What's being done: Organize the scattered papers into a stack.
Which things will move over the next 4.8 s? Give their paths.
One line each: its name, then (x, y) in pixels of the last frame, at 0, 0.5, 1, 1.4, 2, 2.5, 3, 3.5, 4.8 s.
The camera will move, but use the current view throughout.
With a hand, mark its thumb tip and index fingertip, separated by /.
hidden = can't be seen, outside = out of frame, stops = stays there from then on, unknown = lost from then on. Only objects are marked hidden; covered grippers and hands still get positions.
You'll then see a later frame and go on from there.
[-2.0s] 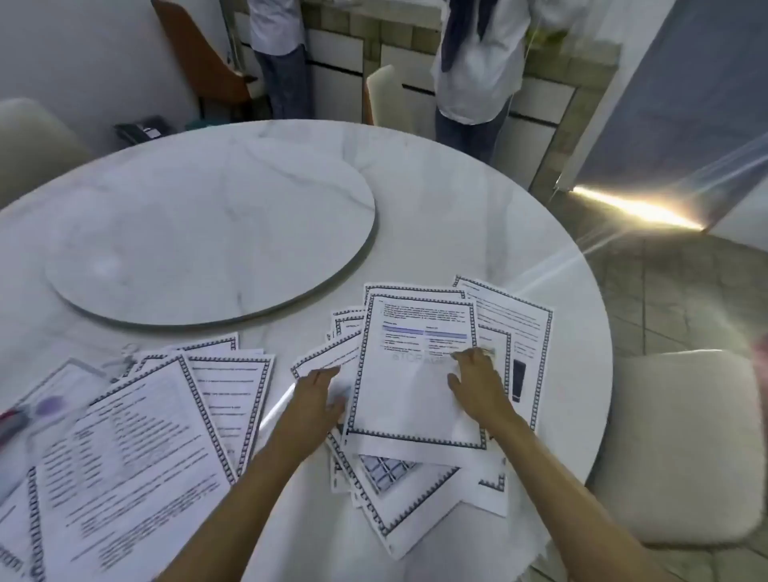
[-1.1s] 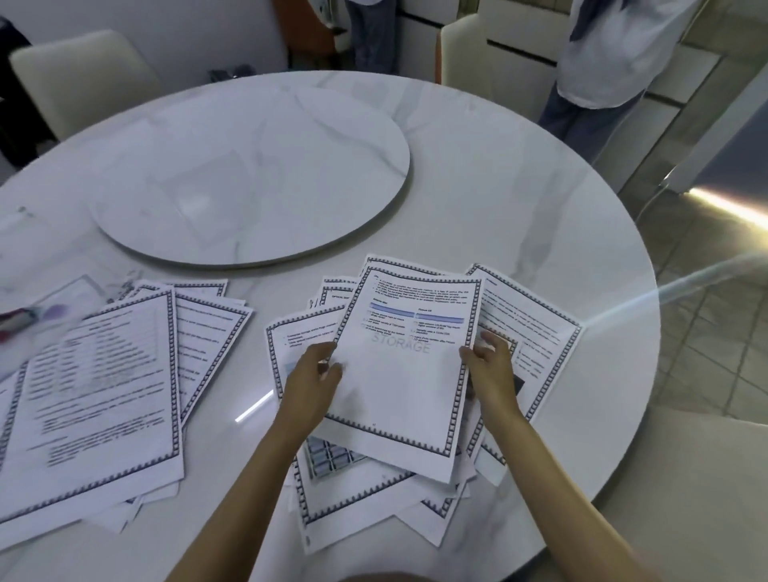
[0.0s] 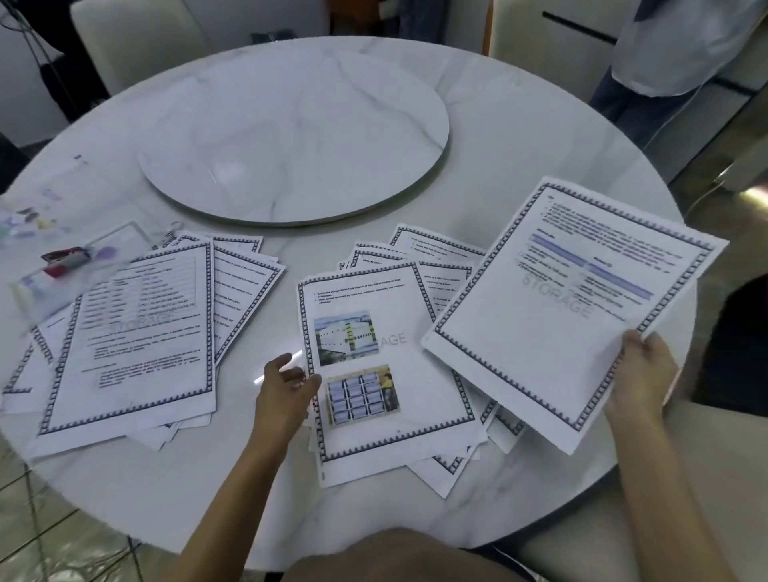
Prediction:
sheet with blue-header table: (570, 306) (549, 312) (532, 321) (546, 321) (546, 332) (551, 331) (575, 330) (575, 330) hidden
sheet with two server photos: (382, 366) (396, 375) (384, 368) (375, 366) (266, 369) (263, 389) (252, 381) (242, 375) (248, 372)
sheet full of text: hidden hidden hidden hidden (408, 343) (408, 343) (411, 343) (393, 336) (561, 328)
left hand: (317, 374)/(292, 353) (328, 371)/(318, 354) (311, 362)/(311, 351) (296, 362)/(301, 353) (177, 380)/(176, 368) (183, 398)/(174, 388) (177, 392)/(172, 376) (168, 392)/(165, 377) (170, 386)/(173, 375)
right hand: (633, 332)/(618, 324) (607, 336)/(601, 324) (597, 333)/(581, 329) (612, 337)/(596, 339) (619, 315)/(631, 307) (499, 353)/(510, 320) (471, 336)/(486, 339) (458, 332)/(456, 327) (506, 325)/(506, 308)

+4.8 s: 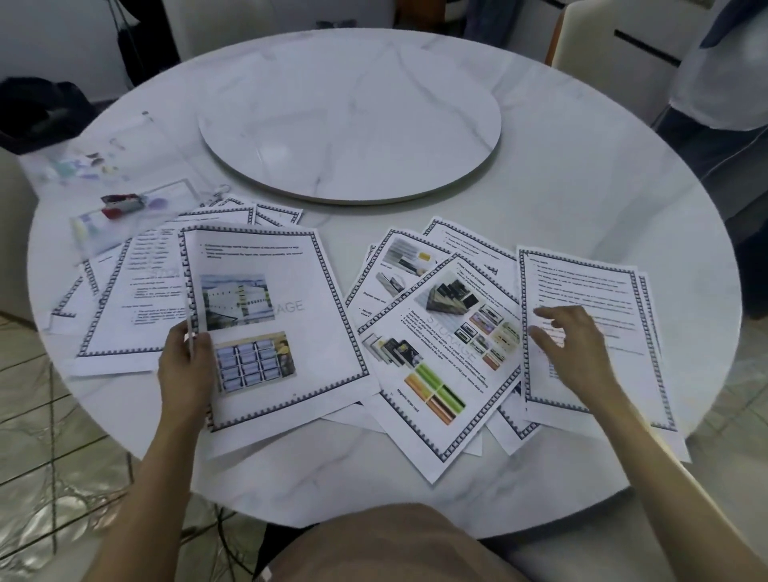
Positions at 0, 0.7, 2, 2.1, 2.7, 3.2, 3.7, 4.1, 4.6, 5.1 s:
sheet with two server photos: (274, 330) (241, 341) (251, 321) (252, 321) (229, 313) (231, 325) (238, 331) (249, 330) (260, 343) (193, 343)
sheet with cassette and colorful card pictures: (442, 354) (424, 350) (479, 327) (513, 314) (582, 344) stops
sheet with card reader and microfilm pictures: (390, 276) (390, 276) (390, 276) (390, 276) (390, 276) (390, 276) (358, 316) (343, 305) (173, 326) (47, 355)
left hand: (200, 332)/(203, 323) (164, 350)/(166, 343) (178, 329)/(181, 330) (178, 327)/(183, 327) (156, 324)/(157, 312) (157, 334)/(160, 326) (162, 336)/(168, 331) (170, 322)/(178, 314) (191, 325)/(192, 311) (202, 331)/(210, 324)
right hand: (531, 330)/(534, 314) (426, 379)/(408, 350) (544, 307)/(546, 305) (582, 303)/(582, 301) (658, 333)/(657, 329) (482, 318)/(487, 307) (443, 327)/(452, 317) (500, 303)/(504, 295) (436, 320)/(431, 322) (343, 327)/(341, 342)

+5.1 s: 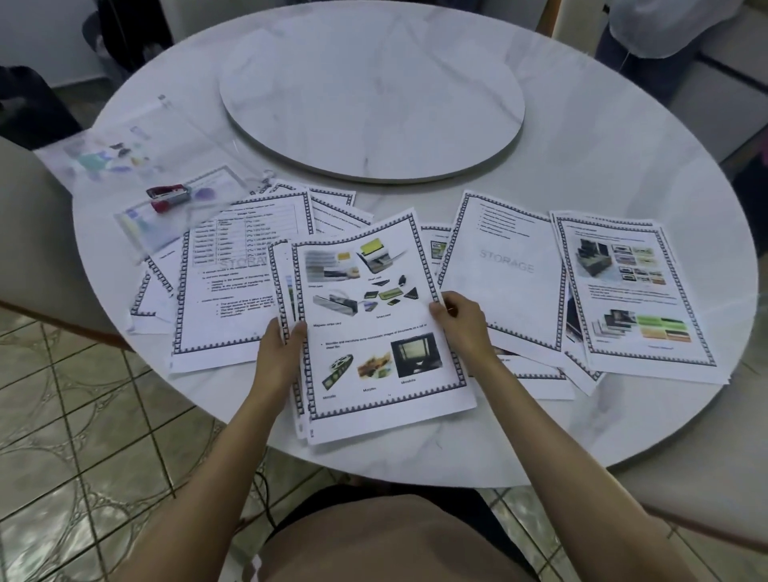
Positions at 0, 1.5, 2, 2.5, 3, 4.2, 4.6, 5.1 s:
sheet full of text: outside outside outside outside outside outside (684, 272) (658, 279)
sheet with cassette and colorful card pictures: (630, 294) (620, 297) (615, 300) (641, 289) (608, 271) (442, 330) stops
sheet with card reader and microfilm pictures: (372, 326) (537, 204) (543, 270) (537, 283) (531, 293) hidden hidden hidden
left hand: (299, 318)/(298, 311) (432, 215)/(449, 206) (426, 272)/(424, 266) (412, 299)/(408, 296) (399, 302)/(400, 308) (386, 306)/(395, 309) (392, 312)/(394, 313) (396, 315)/(393, 313)
right hand: (433, 302)/(432, 316) (672, 305)/(702, 302) (673, 307)/(696, 301) (733, 288)/(716, 294) (684, 272)/(673, 274) (582, 303)/(573, 298) (660, 310)/(678, 306) (655, 323)/(697, 318)

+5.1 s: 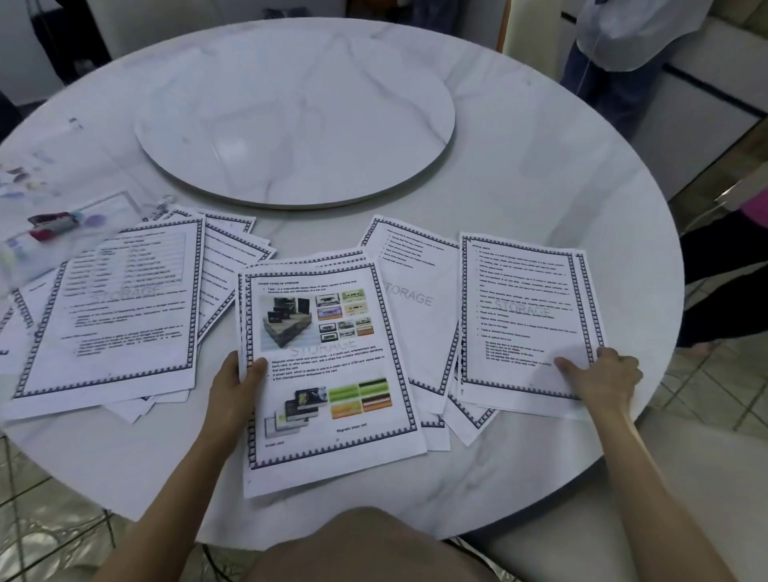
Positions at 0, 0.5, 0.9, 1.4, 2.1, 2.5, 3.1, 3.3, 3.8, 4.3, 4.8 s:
sheet with blue-header table: hidden hidden hidden (537, 333) (537, 333) (535, 325) (548, 319) (552, 317) (551, 289) (554, 254) (543, 219)
sheet full of text: (524, 322) (525, 311) (535, 294) (454, 280) (384, 282) stops
sheet with cassette and colorful card pictures: (326, 370) (321, 359) (237, 345) (208, 368) (239, 351) (299, 353) (328, 359) (328, 362) (328, 362) (318, 369) (317, 360)
left hand: (260, 354)/(263, 351) (249, 355)/(245, 336) (166, 354)/(172, 346) (133, 371)/(142, 370) (163, 342)/(171, 331) (231, 344)/(237, 327) (263, 352)/(267, 346) (262, 357)/(266, 347) (259, 357)/(264, 348) (249, 355)/(253, 348) (248, 347)/(252, 336)
right hand: (557, 361)/(604, 356) (590, 342)/(592, 359) (598, 328)/(600, 326) (509, 310)/(507, 310) (477, 317)/(481, 310) (580, 358)/(596, 350) (579, 365)/(618, 360) (612, 353)/(614, 359) (595, 334)/(585, 340) (603, 305)/(595, 315) (616, 274)/(603, 287)

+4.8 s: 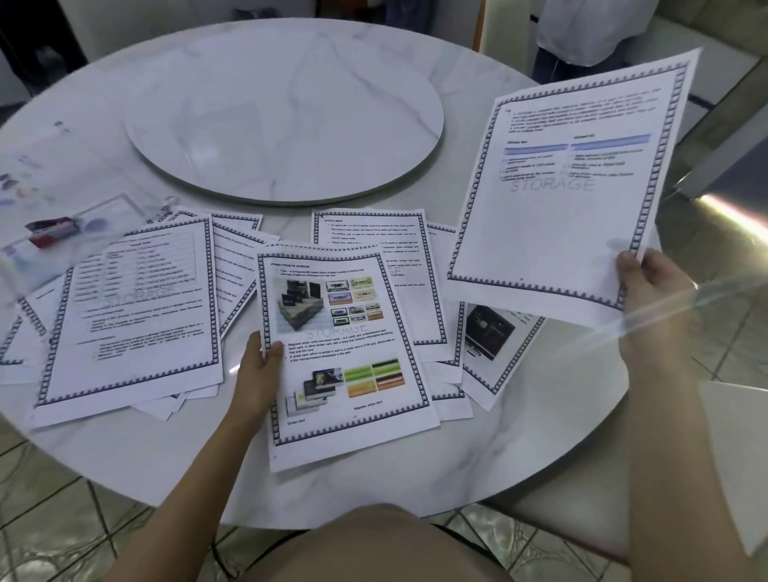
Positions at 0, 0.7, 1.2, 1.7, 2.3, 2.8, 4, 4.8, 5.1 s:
sheet with blue-header table: (566, 196) (345, 351) (282, 364) (253, 370) (262, 361) (263, 360) hidden hidden hidden
sheet full of text: (394, 274) (394, 274) (394, 274) (378, 281) (408, 253) (388, 249) (281, 364) stops
sheet with short bullet list: (450, 312) (450, 312) (450, 312) (450, 312) (450, 312) (450, 312) (407, 287) (410, 288) (429, 270)
left hand: (276, 339)/(276, 329) (274, 337)/(274, 326) (209, 357)/(210, 349) (183, 374)/(180, 365) (188, 363)/(186, 352) (191, 356)/(188, 346) (201, 357)/(197, 346) stops
right hand: (623, 243)/(613, 255) (420, 350)/(432, 366) (455, 325)/(454, 317) (414, 324)/(446, 305) (472, 277)/(463, 285) (452, 285)/(446, 296) (456, 310)/(469, 304) (463, 307)/(466, 305) (489, 290)/(490, 289)

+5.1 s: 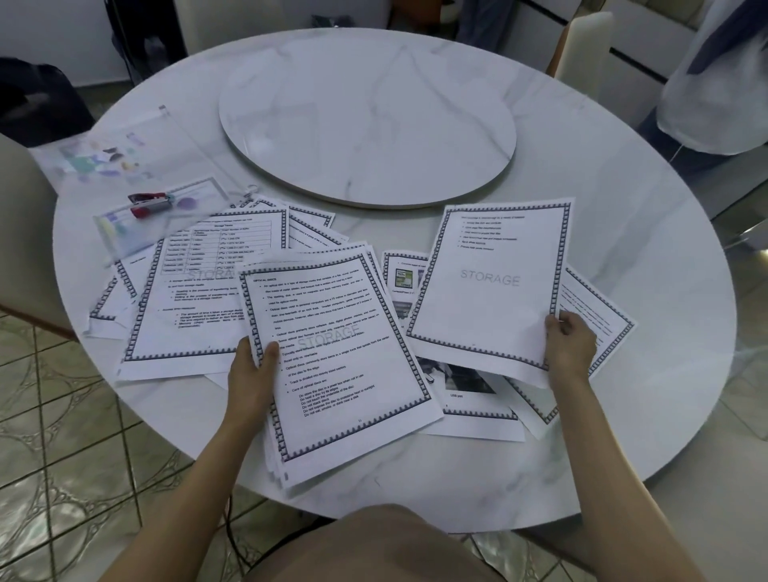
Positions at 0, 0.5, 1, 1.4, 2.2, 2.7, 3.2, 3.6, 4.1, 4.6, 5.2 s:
sheet full of text: (335, 355) (333, 356) (286, 368) hidden hidden hidden hidden hidden hidden hidden hidden
sheet with short bullet list: (492, 288) (494, 269) (381, 330) (333, 362) (402, 255) (430, 259) (405, 333) (405, 333) (406, 333) (401, 334) hidden
sheet with black monitor picture: (582, 326) (582, 326) (582, 326) (582, 326) (582, 326) (582, 326) (552, 332) (548, 332) (560, 334) (584, 294) (403, 354)
left hand: (273, 339)/(269, 328) (271, 346)/(272, 329) (265, 340)/(272, 330) (272, 344)/(264, 325) (322, 264)/(310, 237) (355, 307)/(351, 303) (339, 343)/(337, 354) (335, 350)/(330, 366) (335, 350)/(332, 367) (334, 351)/(328, 365) (342, 337)/(348, 335)
right hand: (555, 316)/(554, 315) (552, 311)/(546, 307) (452, 337)/(447, 337) (405, 352)/(401, 354) (477, 270)/(475, 270) (487, 302)/(481, 313) (526, 347)/(526, 340) (552, 371)/(606, 376) (600, 362)/(597, 367) (637, 334)/(621, 342) (459, 342)/(452, 352)

